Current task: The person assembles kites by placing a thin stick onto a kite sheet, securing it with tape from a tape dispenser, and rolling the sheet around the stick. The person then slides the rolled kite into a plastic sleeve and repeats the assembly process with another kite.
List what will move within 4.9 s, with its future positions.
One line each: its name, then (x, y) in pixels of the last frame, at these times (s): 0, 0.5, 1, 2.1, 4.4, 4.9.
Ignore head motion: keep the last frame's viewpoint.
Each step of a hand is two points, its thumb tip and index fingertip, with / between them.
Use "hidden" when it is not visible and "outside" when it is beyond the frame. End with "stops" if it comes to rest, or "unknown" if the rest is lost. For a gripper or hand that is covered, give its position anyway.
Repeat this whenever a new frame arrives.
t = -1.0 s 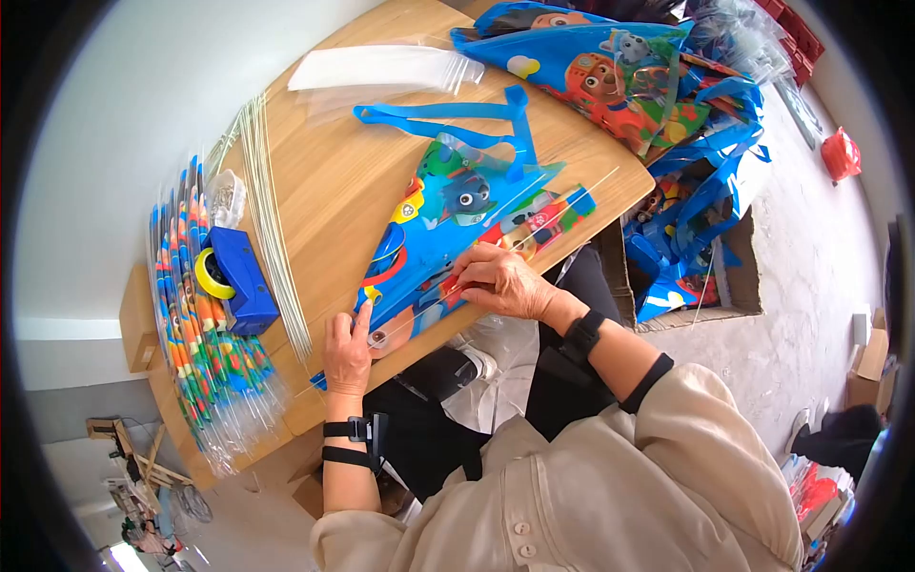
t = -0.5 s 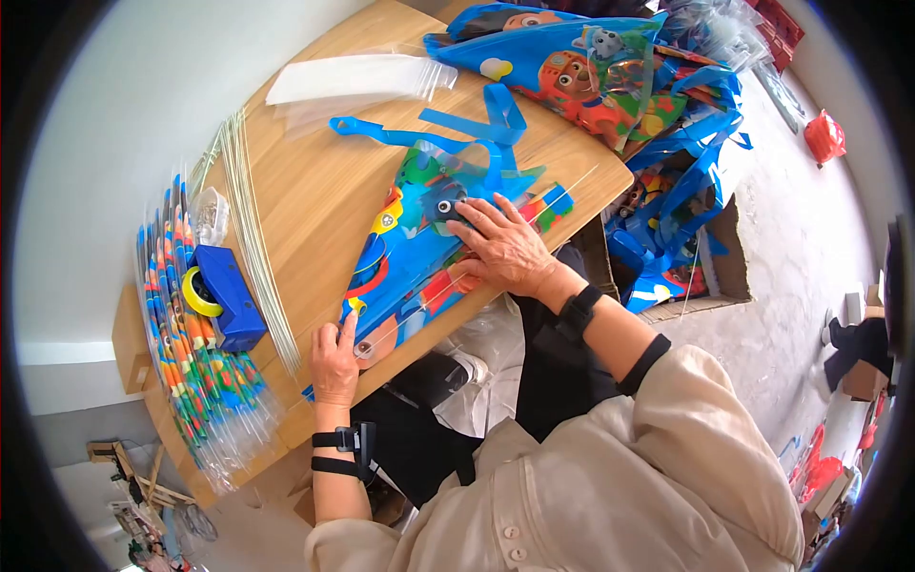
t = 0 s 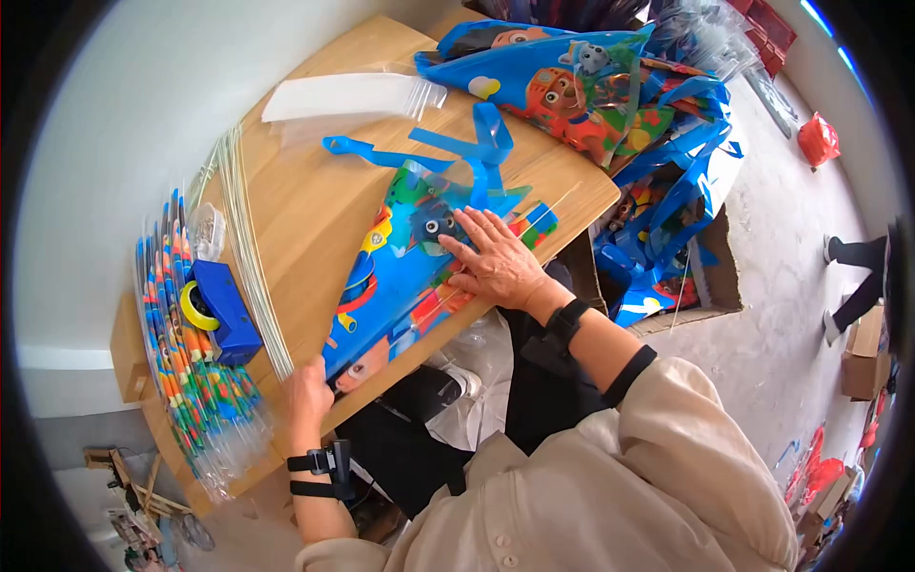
blue cartoon kite sheet with ribbon tails: (410, 265) (436, 235) (455, 222) (424, 258) hidden (431, 254)
left hand: (312, 377)/(311, 375) (489, 184)/(473, 148) (491, 130)/(486, 128) (420, 221)/(399, 192) unknown
right hand: (452, 280)/(445, 237) (454, 279)/(456, 244) (452, 285)/(455, 252) (450, 276)/(442, 239) unknown

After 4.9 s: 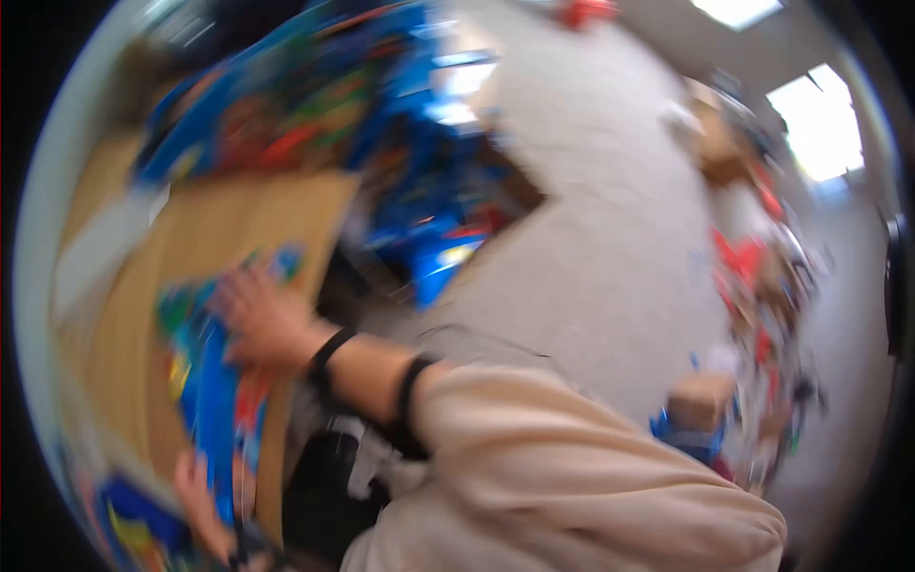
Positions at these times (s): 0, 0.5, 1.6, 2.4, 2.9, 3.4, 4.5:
blue cartoon kite sheet with ribbon tails: (222, 365) (216, 402) (214, 397) (215, 385) (214, 397) (204, 397) (194, 387)
thin white kite stick: (258, 338) (258, 338) (258, 338) (258, 338) (254, 397) (239, 400) (216, 397)
left hand: (201, 454)/(202, 451) (203, 463)/(205, 469) (201, 466)/(209, 472) (178, 435)/(207, 453) (198, 446)/(214, 459) (242, 474)/(217, 469) (211, 487)/(200, 482)
right hand: (233, 363)/(217, 301) (226, 356)/(207, 304) (246, 481)/(211, 458) (256, 491)/(217, 452) (255, 400)/(212, 341) (247, 358)/(228, 344) (224, 312)/(213, 296)

